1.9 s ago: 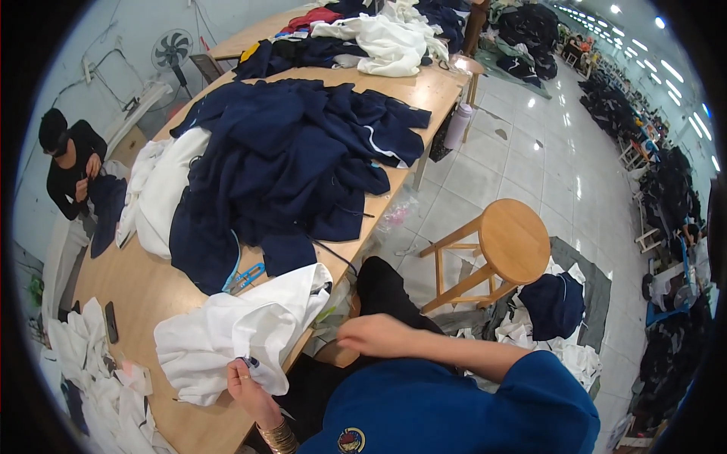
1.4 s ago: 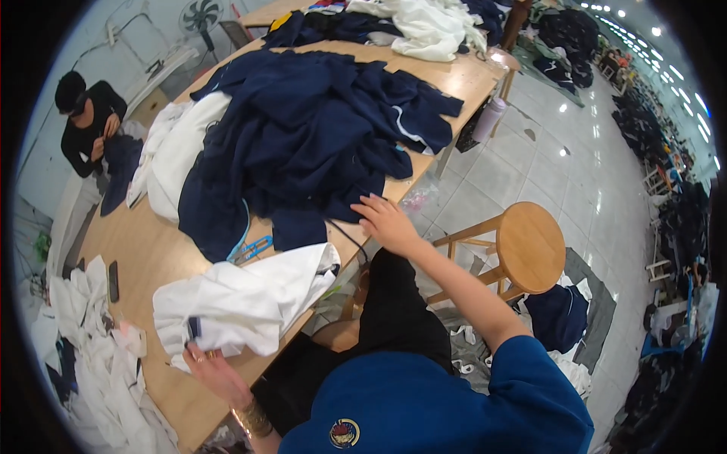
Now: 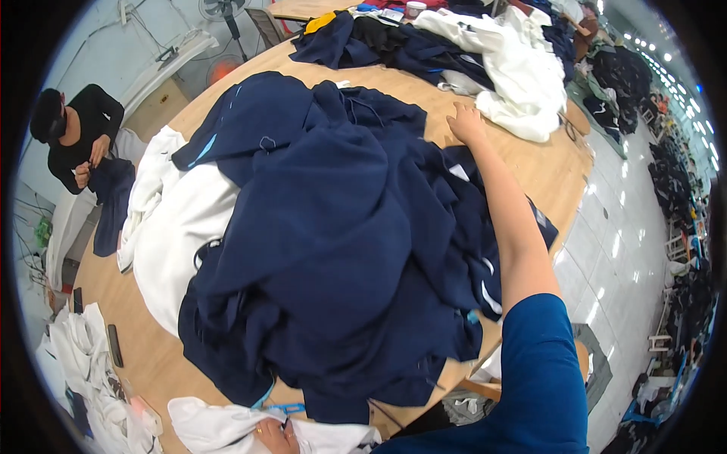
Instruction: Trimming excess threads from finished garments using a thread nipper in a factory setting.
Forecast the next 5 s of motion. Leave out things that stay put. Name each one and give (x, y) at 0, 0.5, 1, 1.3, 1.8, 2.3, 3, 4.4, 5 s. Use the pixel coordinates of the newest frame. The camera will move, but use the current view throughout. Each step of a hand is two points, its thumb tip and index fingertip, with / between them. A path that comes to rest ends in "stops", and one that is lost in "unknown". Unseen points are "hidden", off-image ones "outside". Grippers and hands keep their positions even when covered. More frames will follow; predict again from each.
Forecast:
white garment with navy trim: (244, 431) (218, 414) (218, 414) (218, 414) (218, 414) (218, 414) (218, 414) (226, 453) (225, 445)
navy hoodie with light blue trim: (301, 119) (301, 119) (285, 123) (266, 124) (274, 134) (257, 135) (260, 142) (230, 172) (230, 172)
bunch of white fabric strips: (342, 84) (342, 84) (342, 84) (342, 84) (342, 84) (339, 103) (349, 124) (170, 297) (183, 360)
left hand: (287, 426)/(281, 424) (290, 434)/(282, 433) (298, 436)/(288, 433) (301, 439)/(291, 434) (303, 438)/(295, 431) (297, 442)/(289, 438) (296, 441)/(286, 434) (300, 411)/(291, 406) (298, 413)/(289, 407)
right hand: (448, 118)/(456, 103) (434, 101)/(439, 94) (319, 109)/(331, 96) (306, 103)/(301, 110) (315, 102)/(314, 104) (305, 107)/(299, 94) (330, 118)/(329, 104) (119, 279)/(125, 258) (318, 387)/(308, 372)

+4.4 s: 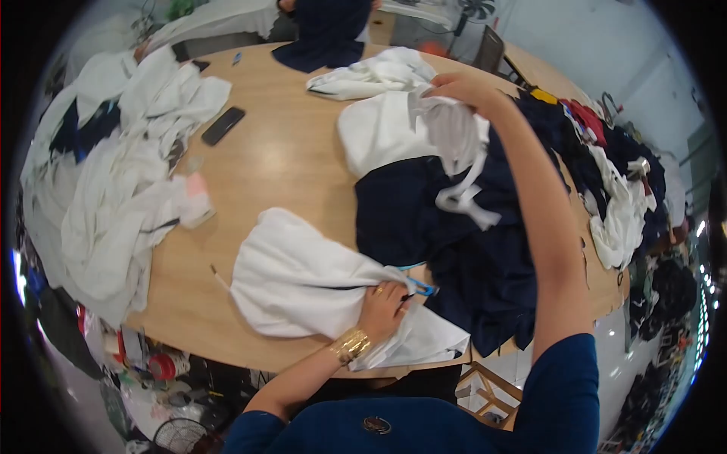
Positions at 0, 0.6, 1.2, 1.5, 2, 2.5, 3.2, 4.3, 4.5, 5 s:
white garment with navy trim: (324, 289) (306, 285) (296, 290) (283, 295) (282, 319) (332, 353) (337, 351) (321, 334) (319, 342) (332, 340)
bunch of white fabric strips: (457, 148) (320, 191) stops
white fabric strip: hidden (430, 270) (409, 256) (355, 168) (359, 140) (403, 371) (408, 350) (366, 298) (369, 300) (413, 290)
left hand: (406, 302)/(404, 293) (421, 298)/(418, 290) (383, 290)/(380, 287) (367, 313)/(366, 314) (348, 329)/(359, 332) (372, 354)/(378, 355) (362, 361)/(365, 346) (364, 343)/(374, 335) (364, 349)/(377, 344) (358, 339)/(371, 339)
right hand: (425, 95)/(427, 92) (441, 292)/(452, 273) (415, 247)/(421, 250) (360, 167)/(358, 159) (359, 140)/(351, 132) (388, 372)/(390, 355) (396, 365)/(393, 355) (352, 308)/(345, 286) (354, 309)/(334, 304) (406, 292)/(381, 293)

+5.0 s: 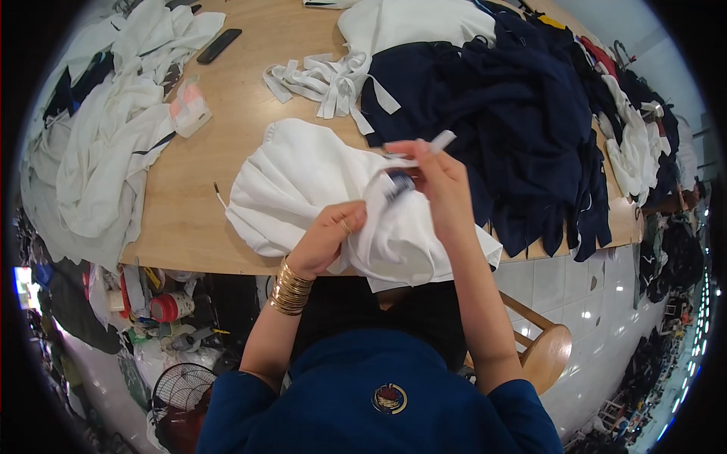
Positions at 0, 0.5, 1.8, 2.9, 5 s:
white garment with navy trim: (329, 193) (333, 190) (424, 222) (380, 211) (430, 223)
white fabric strip: (426, 150) (393, 237) hidden hidden hidden
left hand: (364, 217)/(380, 222) (398, 234)/(397, 228) (382, 242)/(386, 230) (361, 226)/(372, 235) (361, 219)/(351, 237)
right hand: (418, 145)/(389, 155) (411, 246)/(403, 234) (376, 217)/(375, 204) (388, 237)/(395, 230) (378, 230)/(374, 228)

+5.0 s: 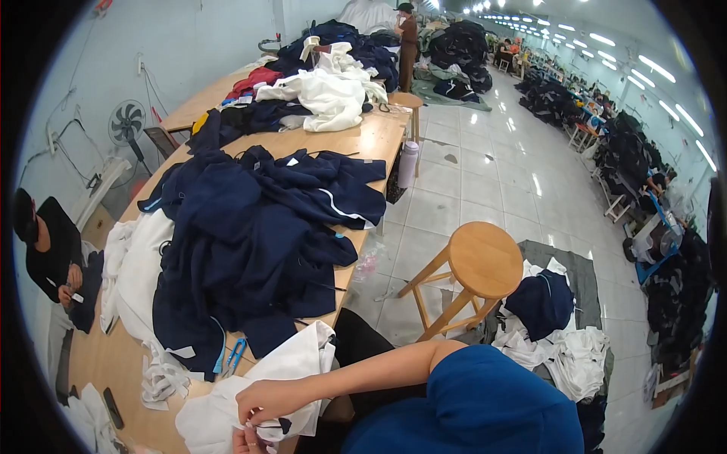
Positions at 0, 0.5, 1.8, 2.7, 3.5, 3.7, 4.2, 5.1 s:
white garment with navy trim: (267, 380) (262, 379) (258, 385) (230, 413) (475, 358) (449, 336) (307, 91) (307, 91)
left hand: (244, 425)/(255, 436) (261, 427)/(268, 431) (258, 423)/(262, 424) unknown
right hand: (251, 422)/(252, 422) (272, 429)/(272, 424) (265, 407)/(263, 401) (215, 453)/(171, 420) (459, 365)/(456, 358) (419, 287)/(414, 278) (349, 45)/(347, 48) (309, 375)/(296, 370)

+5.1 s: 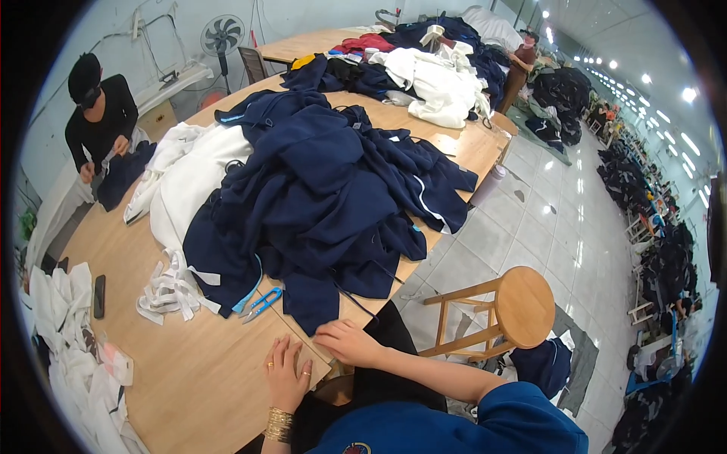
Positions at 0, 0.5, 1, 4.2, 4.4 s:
navy garment with bright blue stripe: hidden hidden hidden (148, 322) (181, 374)
right hand: (327, 348)/(318, 339) (328, 320)/(319, 315) (269, 310)/(261, 303) (343, 118)/(337, 108) (325, 287)/(320, 281)

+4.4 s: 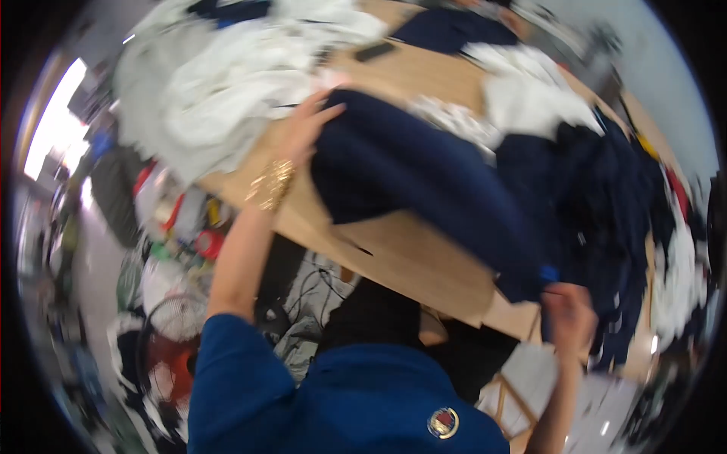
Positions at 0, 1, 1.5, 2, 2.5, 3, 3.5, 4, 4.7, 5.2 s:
blue thread nipper: hidden (442, 345) (486, 240) (544, 258) (534, 260) (544, 266) (505, 306) (530, 302) (502, 300) (510, 297)
navy garment with bright blue stripe: (426, 176) (430, 211) (418, 205) (421, 214) (423, 217) (430, 212) (439, 206) stops
left hand: (340, 107)/(336, 88) (452, 290)/(463, 260) (407, 252)/(416, 248) (371, 217)/(384, 219) (402, 238)/(404, 229) (471, 264)/(463, 268) (486, 269)/(491, 252) (488, 270)/(496, 245) stops
right hand: (567, 295)/(569, 288) (438, 339)/(440, 331) (486, 246)/(491, 229) (528, 259)/(525, 260) (521, 261)/(517, 268) (532, 261)/(526, 269) (493, 285)/(503, 276) (502, 294)/(513, 286) (490, 298)/(508, 298) (496, 293)/(511, 294)

